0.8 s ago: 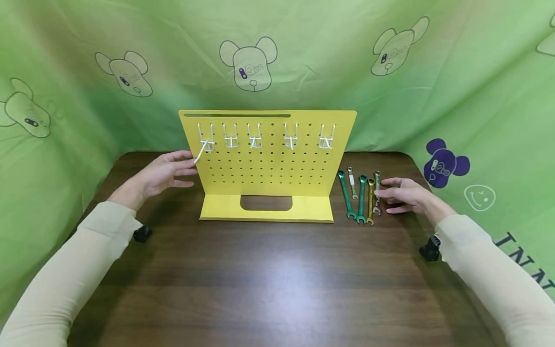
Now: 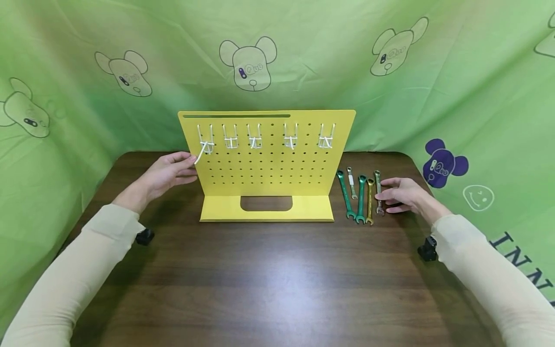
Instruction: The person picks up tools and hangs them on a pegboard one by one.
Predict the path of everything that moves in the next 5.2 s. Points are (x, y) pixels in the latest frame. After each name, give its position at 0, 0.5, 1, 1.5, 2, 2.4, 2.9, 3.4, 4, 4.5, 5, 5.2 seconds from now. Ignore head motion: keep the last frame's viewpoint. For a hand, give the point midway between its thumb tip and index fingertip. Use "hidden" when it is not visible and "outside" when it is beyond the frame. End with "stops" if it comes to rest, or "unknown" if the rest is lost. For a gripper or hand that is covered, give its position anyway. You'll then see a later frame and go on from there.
large silver wrench: (379, 193) (378, 192) (380, 192) (370, 185) (348, 180) (339, 173) (327, 169) (323, 160) stops
right hand: (392, 190) (392, 193) (394, 195) (384, 189) (365, 188) (357, 181) (340, 177) (334, 170) (347, 172) (386, 157) (382, 186) (380, 188)

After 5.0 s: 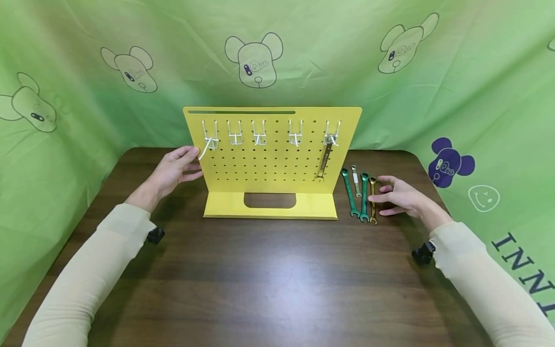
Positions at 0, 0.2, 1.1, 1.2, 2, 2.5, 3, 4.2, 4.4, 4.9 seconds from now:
gold wrench: (373, 200) (373, 200) (378, 200) (380, 200) (384, 203) (356, 201) (320, 186) (300, 172) (297, 169) (294, 161)
right hand: (388, 187) (386, 188) (390, 191) (390, 192) (393, 197) (364, 194) (330, 180) (314, 170) (311, 167) (308, 161)

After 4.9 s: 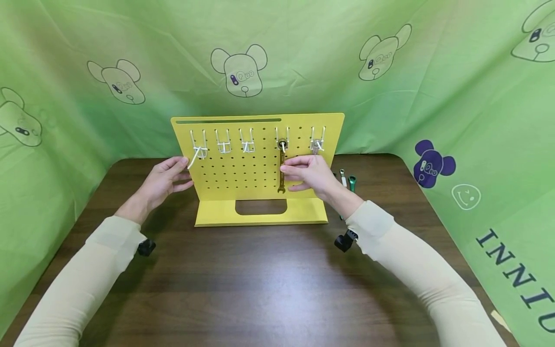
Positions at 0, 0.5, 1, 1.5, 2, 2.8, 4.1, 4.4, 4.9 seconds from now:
green wrench: (353, 190) (353, 190) (353, 190) (353, 190) (351, 196) (361, 197) (302, 201) (287, 200) (267, 191)
right hand: (296, 166) (303, 176) (354, 174) (367, 194) (369, 197) (378, 195) (316, 200) (300, 199) (279, 191)

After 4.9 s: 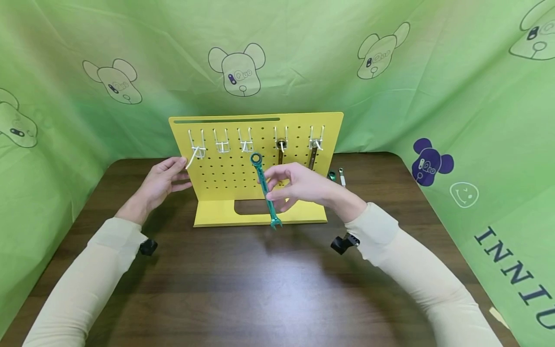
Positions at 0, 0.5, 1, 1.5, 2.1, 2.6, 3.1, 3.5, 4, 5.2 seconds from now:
green wrench: (266, 191) (253, 186) (249, 180) (248, 173) (248, 168) (249, 169) (247, 164) stops
right hand: (278, 191) (266, 185) (264, 184) (263, 177) (264, 171) (264, 177) (288, 186) (341, 175) (365, 175) (356, 188)

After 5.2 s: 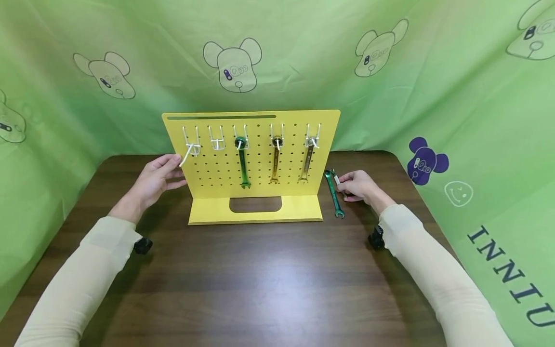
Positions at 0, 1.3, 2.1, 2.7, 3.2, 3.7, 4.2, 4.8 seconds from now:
small silver wrench with white label: (337, 181) (315, 192) (232, 183) (228, 173) (224, 167) (222, 163) (221, 161) (221, 158)
right hand: (352, 186) (326, 194) (247, 187) (244, 177) (243, 189) (240, 183) (239, 183) (243, 185)

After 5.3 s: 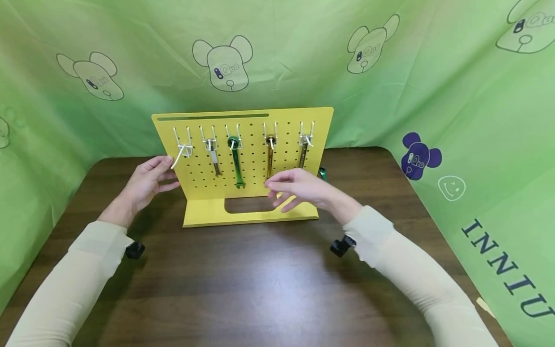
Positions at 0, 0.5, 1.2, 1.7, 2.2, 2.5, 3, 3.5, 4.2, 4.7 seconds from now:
green wrench: (325, 181) (325, 181) (325, 181) (327, 191) (329, 192) (330, 197) (333, 201) (333, 216) (271, 226) (219, 197)
right hand: (282, 185) (341, 179) (343, 187) (342, 191) (344, 193) (345, 197) (346, 198) (345, 214) (287, 222) (237, 200)

